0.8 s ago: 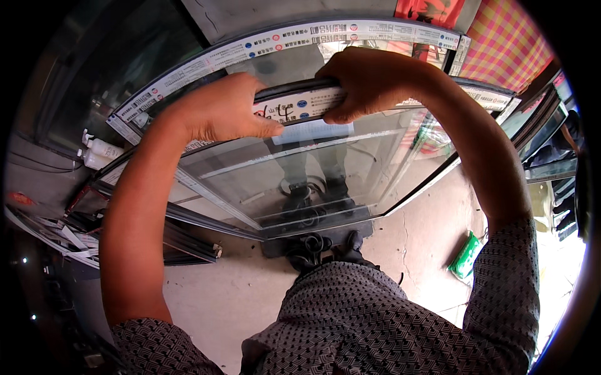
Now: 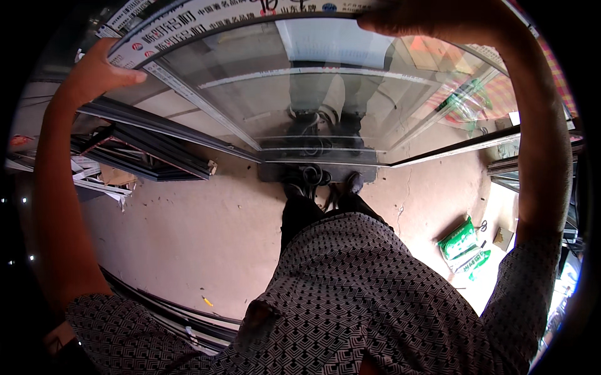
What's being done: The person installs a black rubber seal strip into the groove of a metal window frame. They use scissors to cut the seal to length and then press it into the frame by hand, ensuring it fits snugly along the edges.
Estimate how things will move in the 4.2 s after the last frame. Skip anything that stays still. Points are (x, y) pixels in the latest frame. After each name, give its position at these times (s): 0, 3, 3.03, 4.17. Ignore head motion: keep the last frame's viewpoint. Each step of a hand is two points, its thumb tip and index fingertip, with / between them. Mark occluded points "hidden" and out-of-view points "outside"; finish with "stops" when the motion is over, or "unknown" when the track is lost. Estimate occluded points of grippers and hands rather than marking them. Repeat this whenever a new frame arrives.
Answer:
metal window frame with glass pane: (315, 94) (271, 98) (269, 98) (333, 78)
left hand: (139, 82)/(129, 54) (94, 121)/(105, 113) (94, 116)/(107, 108) (116, 64)/(122, 58)
right hand: (361, 29)/outside (403, 220)/(404, 219) (394, 227)/(393, 227) (357, 245)/(354, 247)

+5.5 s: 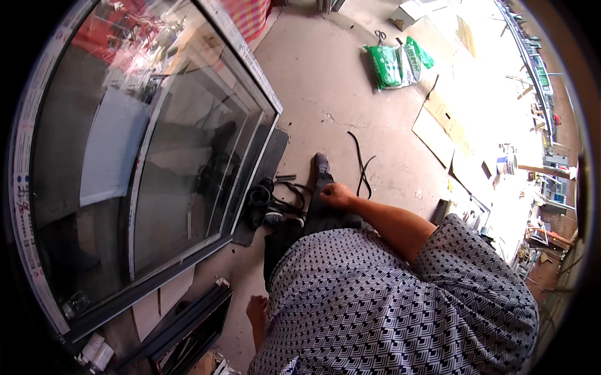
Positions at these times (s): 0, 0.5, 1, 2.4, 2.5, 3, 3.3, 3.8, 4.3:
dark-handled scissors: (380, 38) (380, 38) (380, 38) (380, 38) (380, 38) (380, 38) (371, 22) (382, 43) (416, 93)
left hand: (238, 280)/(249, 280) (215, 251)/(222, 251) (237, 161)/(242, 167) (371, 23)/(366, 27) (370, 25)/(365, 28) (367, 31)/(363, 35) (371, 26)/(369, 28) (386, 41)/(382, 43) (425, 84)/(422, 93)
right hand: (319, 195)/(322, 194) (332, 151)/(332, 151) (374, 169)/(370, 171) (407, 94)/(406, 97) (402, 89)/(403, 89) (406, 85)/(406, 83) (408, 86)/(409, 84) (408, 66)/(408, 65) (428, 84)/(418, 75)

